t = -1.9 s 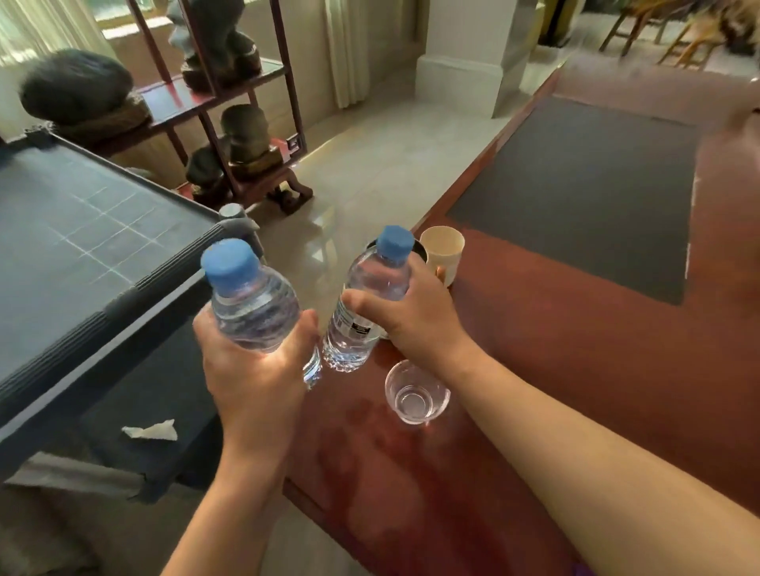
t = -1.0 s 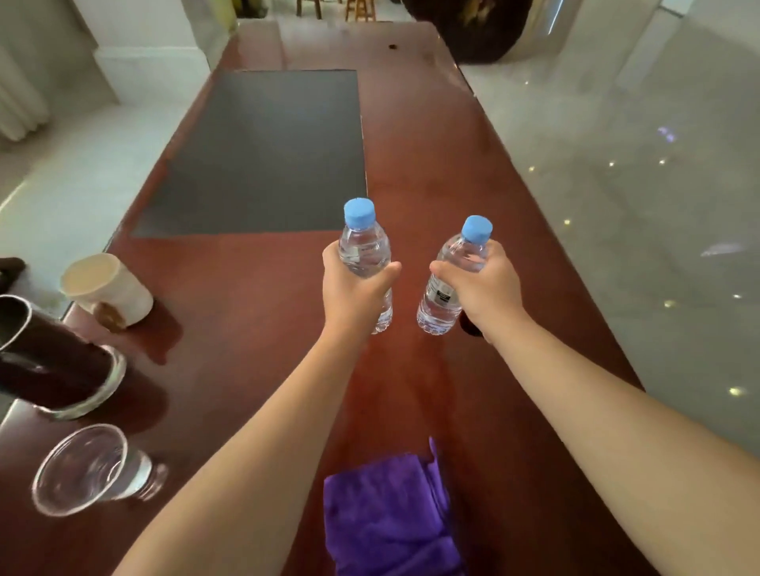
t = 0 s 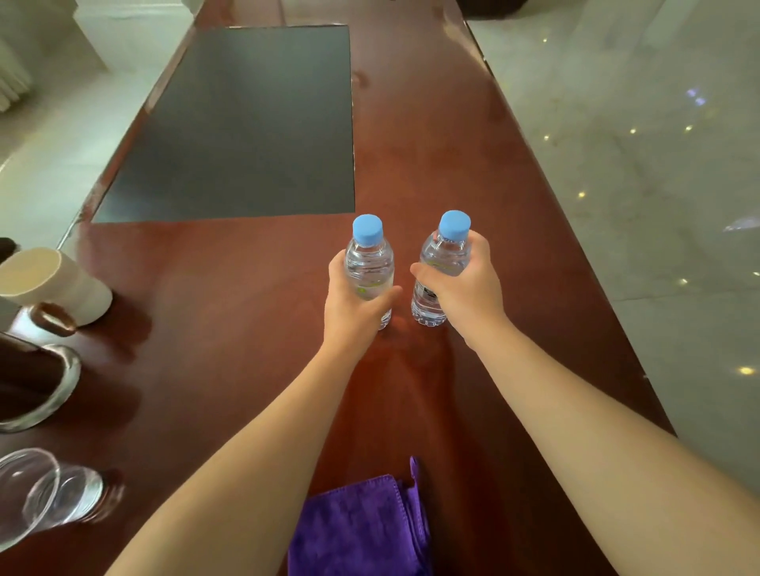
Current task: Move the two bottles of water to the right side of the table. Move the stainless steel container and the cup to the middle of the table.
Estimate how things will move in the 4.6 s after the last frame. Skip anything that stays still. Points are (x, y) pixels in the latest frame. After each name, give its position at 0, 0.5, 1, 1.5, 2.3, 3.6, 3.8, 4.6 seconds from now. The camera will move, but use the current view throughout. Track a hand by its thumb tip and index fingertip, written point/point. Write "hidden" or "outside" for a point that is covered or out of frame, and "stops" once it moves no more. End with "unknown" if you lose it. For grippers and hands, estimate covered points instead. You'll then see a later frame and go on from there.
stainless steel container: (28, 380) (28, 380) (28, 380) (28, 380) (15, 347) (195, 270) (208, 278) (205, 285)
beige cup with brown handle: (55, 290) (55, 290) (55, 290) (55, 290) (54, 279) (307, 294) (306, 295) (293, 291)
left hand: (401, 289)/(361, 250) (333, 367)/(290, 330) outside/(183, 539) outside outside (215, 282)/(151, 252) (227, 292)/(168, 260) (221, 303)/(141, 269)
right hand: (412, 265)/(451, 235) (419, 319)/(462, 295) (245, 371)/(275, 340) (80, 320)/(128, 281) outside/(62, 241) (269, 296)/(325, 264) (269, 296)/(325, 266) (252, 298)/(326, 254)

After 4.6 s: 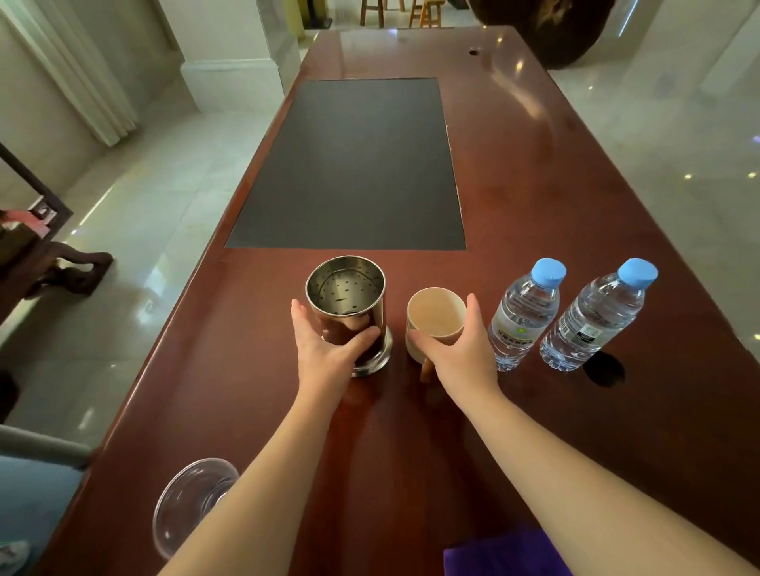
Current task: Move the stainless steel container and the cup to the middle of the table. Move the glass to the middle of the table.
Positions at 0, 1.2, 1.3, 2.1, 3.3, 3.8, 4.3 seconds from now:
clear glass: (194, 504) (194, 504) (202, 511) (200, 515) hidden (550, 449) (551, 453)
left hand: (379, 332)/(302, 294) (247, 550)/(134, 498) (246, 546)/(137, 500) outside unknown
right hand: (409, 330)/(471, 291) (410, 473)/(437, 436) (376, 507)/(392, 485) (238, 515)/(240, 534) unknown

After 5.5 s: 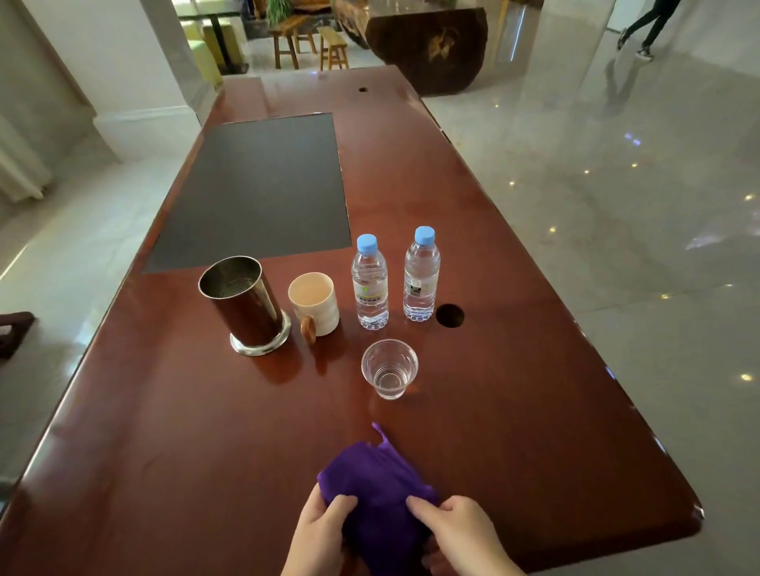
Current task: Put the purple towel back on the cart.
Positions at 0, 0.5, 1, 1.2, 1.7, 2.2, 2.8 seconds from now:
purple towel: (379, 505) (379, 508) (243, 548) outside outside outside outside
left hand: (357, 503)/(357, 474) outside/(355, 506) outside/(242, 552) outside outside unknown
right hand: (403, 505)/(428, 534) (405, 478)/(378, 465) (247, 471)/(218, 474) outside/(121, 525) outside unknown

